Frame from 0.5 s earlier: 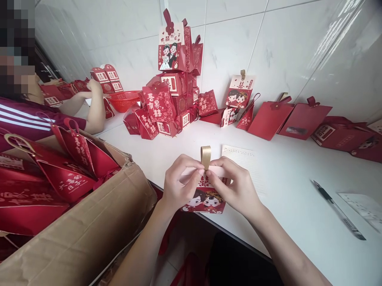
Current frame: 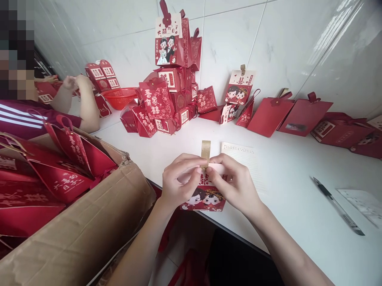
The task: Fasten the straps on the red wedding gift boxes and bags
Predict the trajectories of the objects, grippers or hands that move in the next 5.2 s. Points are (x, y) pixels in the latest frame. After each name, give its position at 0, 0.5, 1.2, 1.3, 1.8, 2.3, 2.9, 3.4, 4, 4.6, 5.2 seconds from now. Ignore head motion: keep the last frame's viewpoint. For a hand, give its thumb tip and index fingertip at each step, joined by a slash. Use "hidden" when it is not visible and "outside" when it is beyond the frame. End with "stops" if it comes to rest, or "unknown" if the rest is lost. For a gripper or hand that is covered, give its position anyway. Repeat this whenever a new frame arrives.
left hand: (201, 167)/(210, 163) (200, 168)/(208, 163) (199, 167)/(198, 155) (199, 168)/(197, 157) (199, 167)/(196, 163) (199, 168)/(199, 168) (201, 167)/(210, 166) (202, 167)/(210, 166) stops
right hand: (210, 167)/(207, 170) (208, 170)/(207, 171) (209, 168)/(210, 173) (209, 168)/(209, 173) (209, 168)/(210, 174) (210, 170)/(210, 162) (213, 167)/(209, 162) (212, 168)/(207, 168) (211, 166)/(209, 171) stops

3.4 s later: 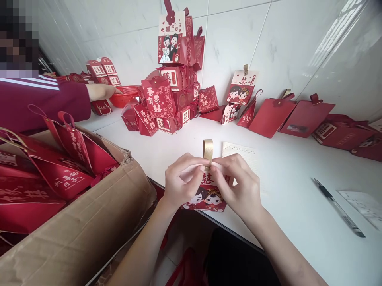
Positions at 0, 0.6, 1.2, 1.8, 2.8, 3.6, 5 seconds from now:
left hand: (204, 166)/(213, 165) (204, 166)/(210, 166) (204, 168)/(211, 168) (204, 167)/(211, 167) (202, 167)/(198, 165) (197, 171)/(191, 159) unknown
right hand: (215, 167)/(210, 167) (213, 165)/(211, 170) (214, 168)/(210, 172) (212, 166)/(211, 172) (211, 167)/(212, 172) (212, 173)/(217, 150) (180, 240)/(159, 233)

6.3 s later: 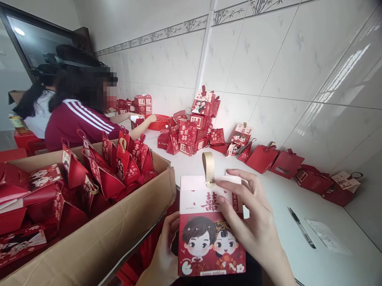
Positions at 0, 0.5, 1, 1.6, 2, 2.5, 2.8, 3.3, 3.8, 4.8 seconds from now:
red wedding gift box with cartoon couple and gold strap: (211, 227) (212, 229) (216, 233) (220, 234) (220, 233) (227, 241) (217, 240) (209, 237) (213, 244) (213, 244)
right hand: (222, 195)/(217, 187) (224, 197)/(216, 190) (229, 183)/(226, 184) (226, 181)/(224, 180) (224, 184)/(225, 188) (226, 190)/(227, 190) (216, 195)/(217, 200) (212, 199)/(212, 202) (219, 205)/(210, 202) (216, 204)/(214, 199)

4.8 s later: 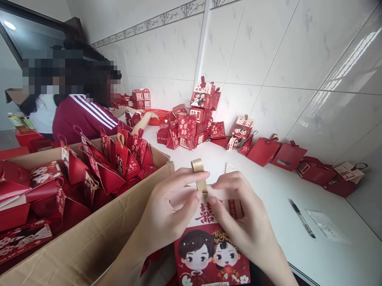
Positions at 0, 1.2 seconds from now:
left hand: (199, 191)/(211, 175) (202, 198)/(220, 177)

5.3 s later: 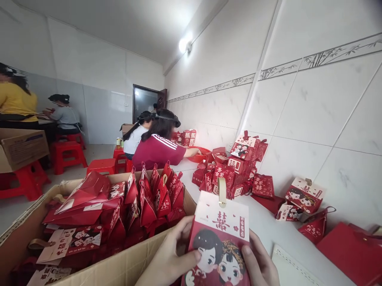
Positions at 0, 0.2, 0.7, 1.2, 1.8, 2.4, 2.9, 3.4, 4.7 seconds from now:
red wedding gift box with cartoon couple and gold strap: (219, 245) (209, 229) (224, 257) (245, 278) (239, 269) (239, 278) (242, 281) outside (268, 240)
left hand: (204, 252)/(204, 218) (193, 223)/(194, 206) (191, 233)/(196, 210) (236, 214)/(238, 215) (234, 214)/(240, 210) (231, 217)/(241, 206) (232, 225)/(240, 206) (230, 231)/(243, 210) (245, 267)/(231, 210)

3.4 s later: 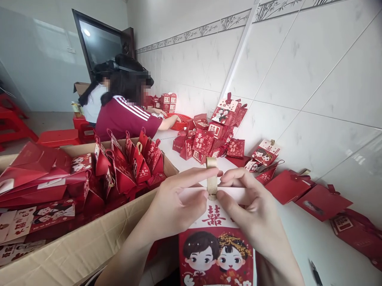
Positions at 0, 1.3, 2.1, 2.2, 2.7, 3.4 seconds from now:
red wedding gift box with cartoon couple and gold strap: (217, 238) (236, 192) (227, 187) (225, 181) (217, 179) (223, 190)
left hand: (204, 192)/(219, 171) (215, 215)/(206, 172) (209, 213)/(200, 171) (203, 196)/(198, 170) (213, 203)/(200, 176) (216, 210)/(208, 181)
right hand: (217, 190)/(222, 184) (279, 181)/(281, 174) (253, 183)/(247, 172) (262, 183)/(251, 172) (241, 181)/(243, 166) (234, 193)/(225, 189)

